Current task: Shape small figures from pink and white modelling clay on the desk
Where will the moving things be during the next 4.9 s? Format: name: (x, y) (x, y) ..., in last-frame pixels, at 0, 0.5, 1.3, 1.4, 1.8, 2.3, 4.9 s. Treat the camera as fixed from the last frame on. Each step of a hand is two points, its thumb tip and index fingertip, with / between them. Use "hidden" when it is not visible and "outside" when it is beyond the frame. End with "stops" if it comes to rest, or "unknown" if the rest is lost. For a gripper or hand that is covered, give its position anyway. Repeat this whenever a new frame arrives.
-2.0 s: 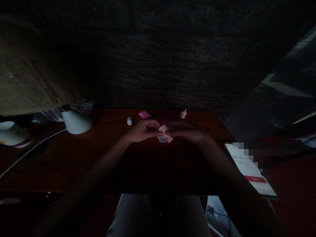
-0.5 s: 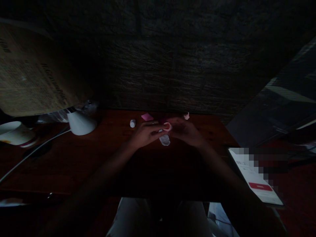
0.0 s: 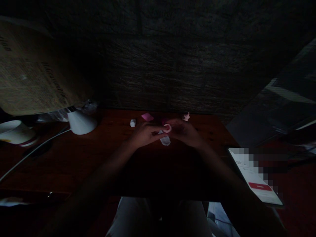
larger light pink clay figure: (167, 128) (168, 126) (167, 123) (167, 123) (167, 125) (171, 123) (197, 117)
left hand: (166, 135)/(168, 129) (166, 135)/(167, 127) (168, 133)/(169, 118) (168, 134)/(169, 120) (169, 133)/(170, 127) (167, 128)/(167, 120) (167, 130)/(167, 132)
right hand: (167, 134)/(165, 124) (167, 133)/(166, 123) (169, 132)/(166, 121) (169, 131)/(167, 122) (168, 129)/(166, 123) (175, 120)/(172, 121) (195, 117)/(194, 119)

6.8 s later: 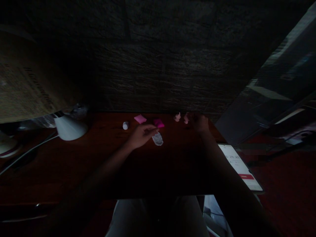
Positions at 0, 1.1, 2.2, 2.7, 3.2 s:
flat white clay piece: (157, 139) (157, 139) (157, 137) (156, 131) (156, 130)
left hand: (159, 130)/(159, 133) (158, 130)/(159, 132) (160, 143)/(158, 131) (158, 132)/(155, 131) (158, 132)/(155, 132)
right hand: (188, 115)/(187, 118) (185, 117)/(191, 112) (180, 114)/(177, 115) (193, 110)/(190, 110) (185, 108)/(186, 109)

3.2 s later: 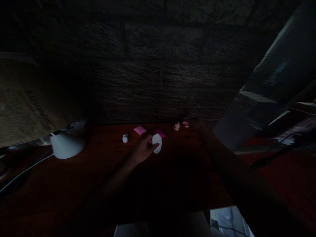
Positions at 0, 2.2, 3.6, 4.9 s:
flat white clay piece: (157, 143) (158, 144) (153, 136) (152, 138)
left hand: (159, 144)/(156, 144) (160, 145)/(157, 144) (155, 136)/(153, 138) (156, 136)/(156, 137)
right hand: (184, 118)/(184, 118) (185, 125)/(187, 122) (153, 140)/(154, 137) (154, 138)/(152, 141)

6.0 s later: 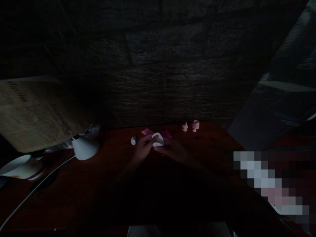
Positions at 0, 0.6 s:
right hand: (155, 151)/(154, 145) (193, 123)/(192, 124)

